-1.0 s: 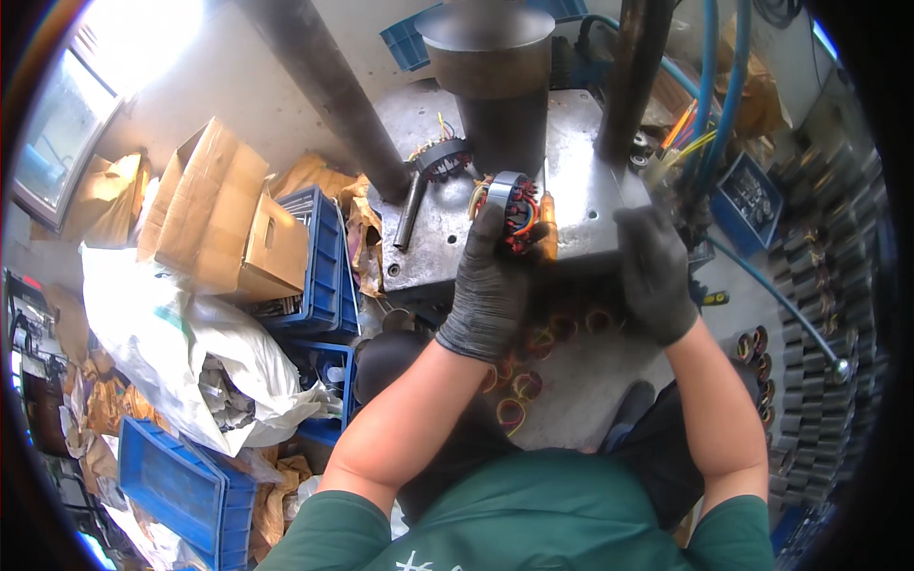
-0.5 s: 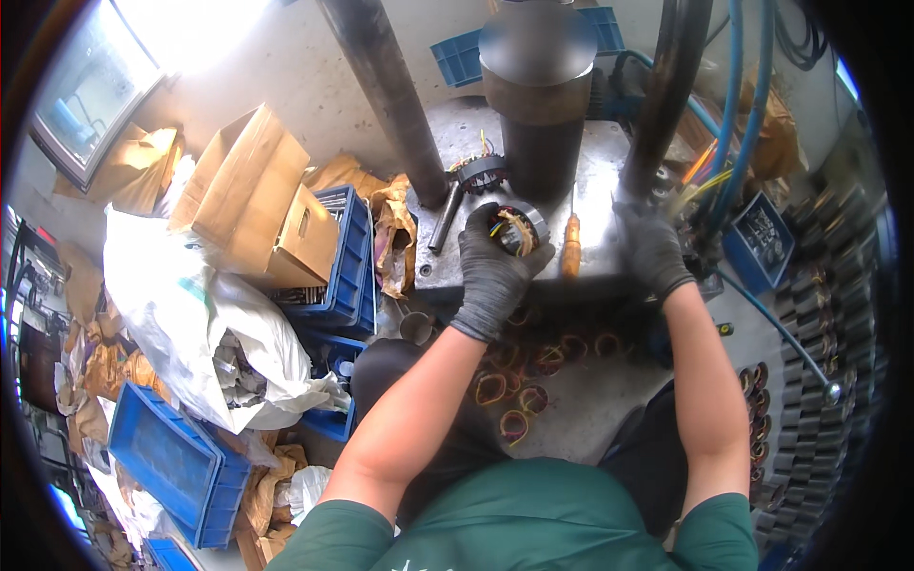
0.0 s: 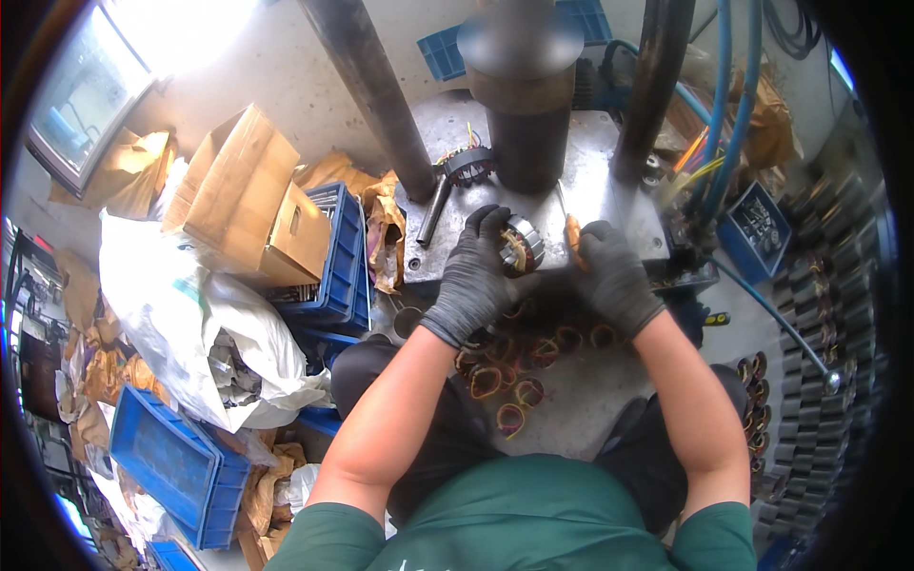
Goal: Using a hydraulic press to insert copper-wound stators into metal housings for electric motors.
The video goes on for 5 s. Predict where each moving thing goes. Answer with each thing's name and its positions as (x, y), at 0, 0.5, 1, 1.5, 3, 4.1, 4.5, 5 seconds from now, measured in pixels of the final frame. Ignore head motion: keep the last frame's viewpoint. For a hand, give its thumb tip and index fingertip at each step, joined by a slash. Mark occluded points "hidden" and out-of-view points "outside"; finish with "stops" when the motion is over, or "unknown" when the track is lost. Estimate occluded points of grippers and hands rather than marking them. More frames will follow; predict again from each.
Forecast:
copper-wound stator with silver rim and red insulation: (520, 246) (505, 244) (546, 235) (548, 233) (547, 219) (557, 223) stops
orange-handled screwdriver: (573, 231) (590, 266) (598, 296) (571, 234) (526, 230) (553, 233) (543, 234) (543, 241)
left hand: (529, 273)/(495, 210) (509, 267)/(478, 211) (544, 250)/(519, 217) (542, 248)/(518, 208) (545, 244)/(524, 204) (552, 246)/(528, 195) stops
right hand: (573, 267)/(580, 244) (606, 297)/(604, 256) (628, 319)/(622, 282) (606, 246)/(607, 208) (589, 222)/(573, 221) (606, 213)/(585, 209) (598, 214)/(584, 216) (591, 217)/(576, 216)

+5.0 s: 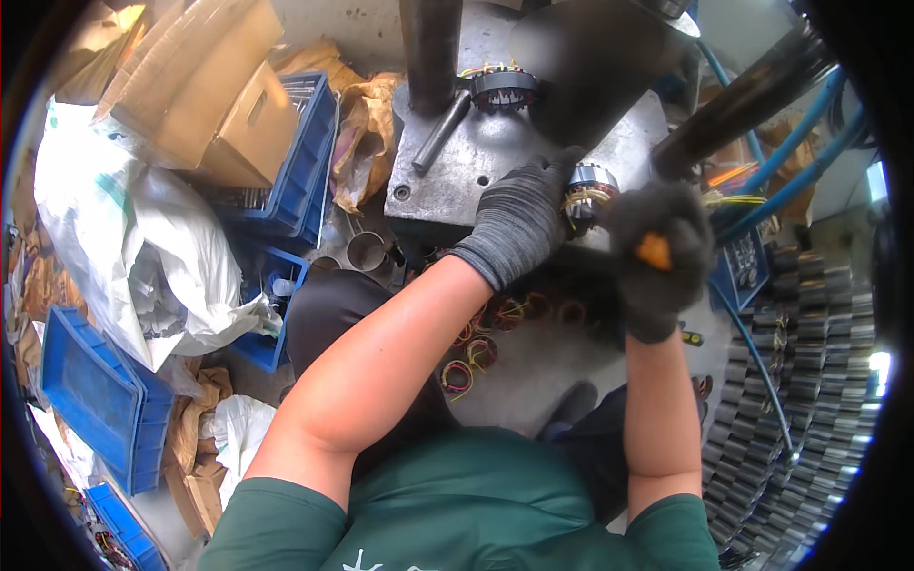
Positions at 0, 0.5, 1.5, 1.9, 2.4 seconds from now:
copper-wound stator with silver rim and red insulation: (590, 194) (590, 194) (583, 198) (575, 175) (569, 169)
orange-handled screwdriver: (648, 247) (648, 238) (656, 228) (667, 211) (634, 172)
left hand: (575, 220)/(572, 150) (577, 221)/(574, 151) (576, 221)/(559, 161) (586, 211)/(563, 156) (592, 226)/(574, 174)
right hand: (676, 224)/(651, 210) (680, 215)/(652, 209) (716, 211)/(691, 200) (693, 206)/(693, 198) (632, 233)/(629, 212)

